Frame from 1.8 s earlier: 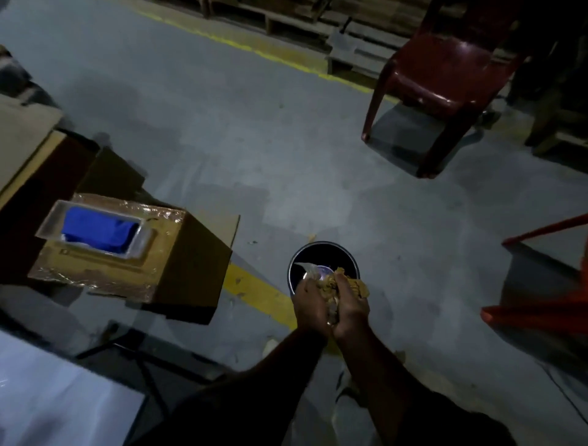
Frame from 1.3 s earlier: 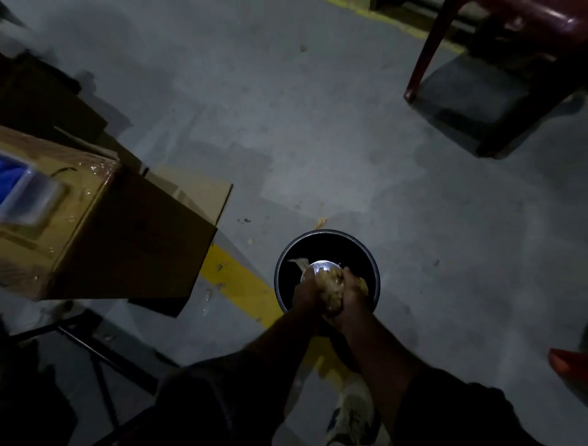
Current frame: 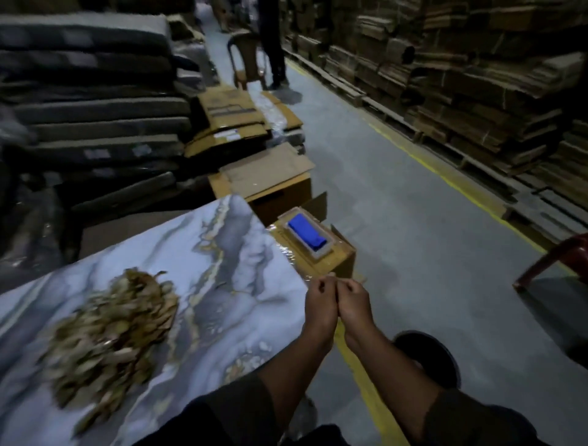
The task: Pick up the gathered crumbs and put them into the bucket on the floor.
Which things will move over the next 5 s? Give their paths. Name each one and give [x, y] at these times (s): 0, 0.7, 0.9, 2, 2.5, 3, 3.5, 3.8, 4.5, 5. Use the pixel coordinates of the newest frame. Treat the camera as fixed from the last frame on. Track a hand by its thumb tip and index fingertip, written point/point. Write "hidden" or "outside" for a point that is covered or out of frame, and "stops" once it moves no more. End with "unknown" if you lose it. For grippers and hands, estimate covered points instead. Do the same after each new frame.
handful of dry yellow-brown peel crumbs: hidden hidden hidden hidden [20, 324] [7, 317] [27, 315] [22, 317] [70, 324] [242, 336]
pile of dry yellow-brown peel crumbs: [110, 342] [110, 342] [110, 342] [132, 325] [110, 325] [108, 332] stops
left hand: [331, 279]/[342, 280] [88, 322]/[102, 321] [34, 342]/[50, 343] [57, 354]/[58, 335] [34, 314]/[56, 308] [3, 347]/[35, 325] [29, 292]/[64, 293] [34, 293]/[54, 301] [84, 285]/[138, 276] [261, 308]/[270, 304]
right hand: [331, 282]/[327, 286] [106, 327]/[111, 328] [68, 350]/[80, 328] [65, 357]/[61, 342] [59, 319]/[72, 302] outside/[25, 299] [71, 291]/[66, 295] [45, 290]/[26, 297] [128, 286]/[160, 284] [270, 318]/[271, 315]

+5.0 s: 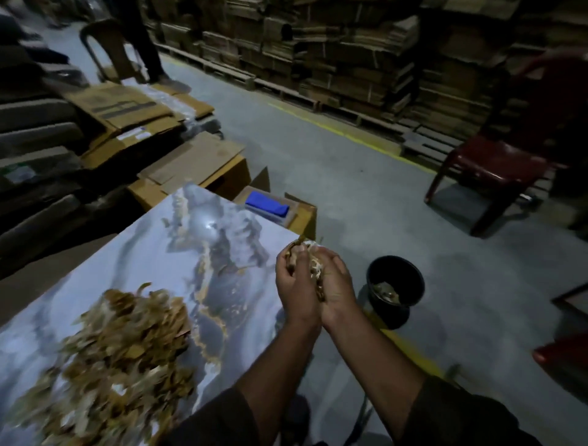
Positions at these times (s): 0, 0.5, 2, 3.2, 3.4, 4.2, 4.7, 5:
handful of dry yellow-brown peel crumbs: [311, 266] [408, 243] [394, 255] hidden hidden hidden hidden hidden
pile of dry yellow-brown peel crumbs: [115, 368] [115, 368] [115, 368] [119, 373] [125, 373] [131, 382] [128, 387] [117, 384]
left hand: [303, 247]/[303, 244] [404, 232]/[407, 241] [310, 225]/[317, 225] [32, 361]/[34, 360] [34, 353]/[32, 351] [71, 356]/[69, 347] [64, 366]/[56, 352] [1, 370]/[0, 365]
right hand: [307, 257]/[308, 254] [410, 244]/[404, 245] unknown

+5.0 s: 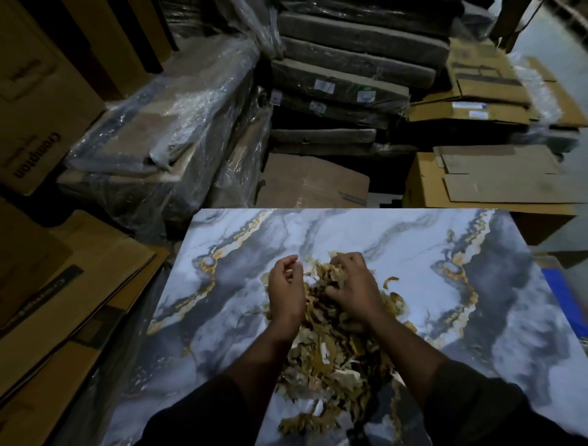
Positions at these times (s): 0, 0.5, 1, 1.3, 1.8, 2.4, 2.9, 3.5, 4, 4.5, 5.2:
handful of dry yellow-brown peel crumbs: hidden [334, 285] [331, 293] [356, 304] [406, 322] outside outside outside outside hidden hidden
left hand: [297, 263]/[298, 257] [335, 256]/[339, 270] [341, 277]/[304, 279] [360, 278]/[337, 282] [417, 304]/[374, 285] outside outside outside outside outside outside
right hand: [324, 288]/[330, 265] [332, 268]/[322, 266] [347, 272]/[341, 261] [372, 280]/[354, 277] [423, 312]/[408, 301] outside/[542, 436] outside outside outside outside outside

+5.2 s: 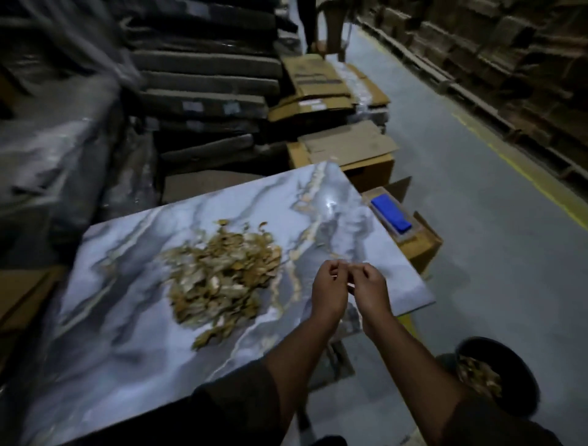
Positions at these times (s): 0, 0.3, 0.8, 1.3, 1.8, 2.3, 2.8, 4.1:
handful of dry yellow-brown peel crumbs: hidden hidden hidden hidden hidden [213, 245] [220, 257] [221, 236]
left hand: [343, 262]/[349, 270] [248, 269]/[255, 270] [199, 267]/[199, 257] [219, 270]/[224, 259] [214, 230]/[214, 226] [181, 286]/[192, 258] [198, 245]/[191, 255] [216, 232]/[216, 227]
right hand: [350, 269]/[340, 273] [258, 270]/[254, 277] [222, 277]/[235, 250] [234, 279]/[236, 261] [233, 259]/[232, 249] [203, 241]/[202, 224] [231, 237]/[223, 232] [218, 213]/[210, 218]

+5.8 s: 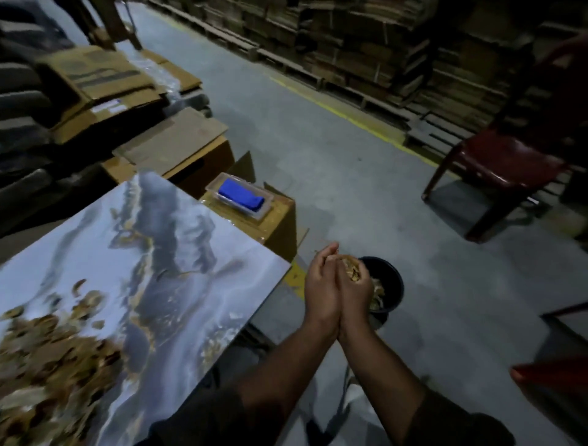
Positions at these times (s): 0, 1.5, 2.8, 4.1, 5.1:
pile of dry yellow-brown peel crumbs: [51, 377] hidden [20, 399] outside outside
left hand: [332, 258]/[341, 247] [365, 225]/[362, 224] outside [26, 403]/[20, 393] outside
right hand: [334, 264]/[334, 266] [365, 226]/[361, 230] [48, 427]/[53, 381] outside [33, 404]/outside

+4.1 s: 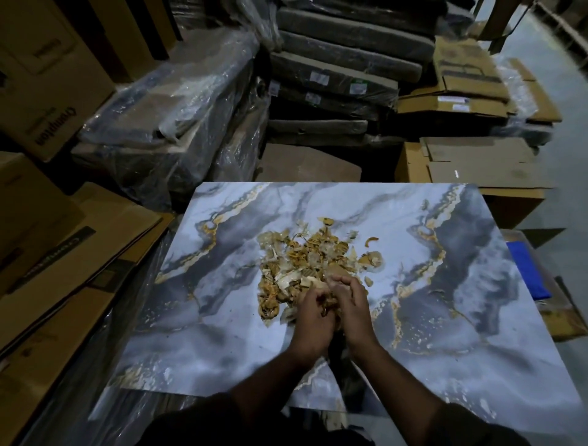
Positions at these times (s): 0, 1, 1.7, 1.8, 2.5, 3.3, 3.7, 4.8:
handful of dry yellow-brown peel crumbs: hidden hidden hidden hidden [303, 265] [355, 260] [426, 322] outside
left hand: [333, 305]/[333, 295] [303, 260]/[305, 254] [265, 265]/[267, 266] [266, 266]/[269, 268] [295, 260]/[294, 255] unknown
right hand: [329, 286]/[327, 281] [314, 296]/[303, 268] [294, 302]/[298, 276] [298, 301]/[296, 282] [302, 260]/[296, 255] [348, 251]/[344, 247] [426, 293]/[420, 289] outside

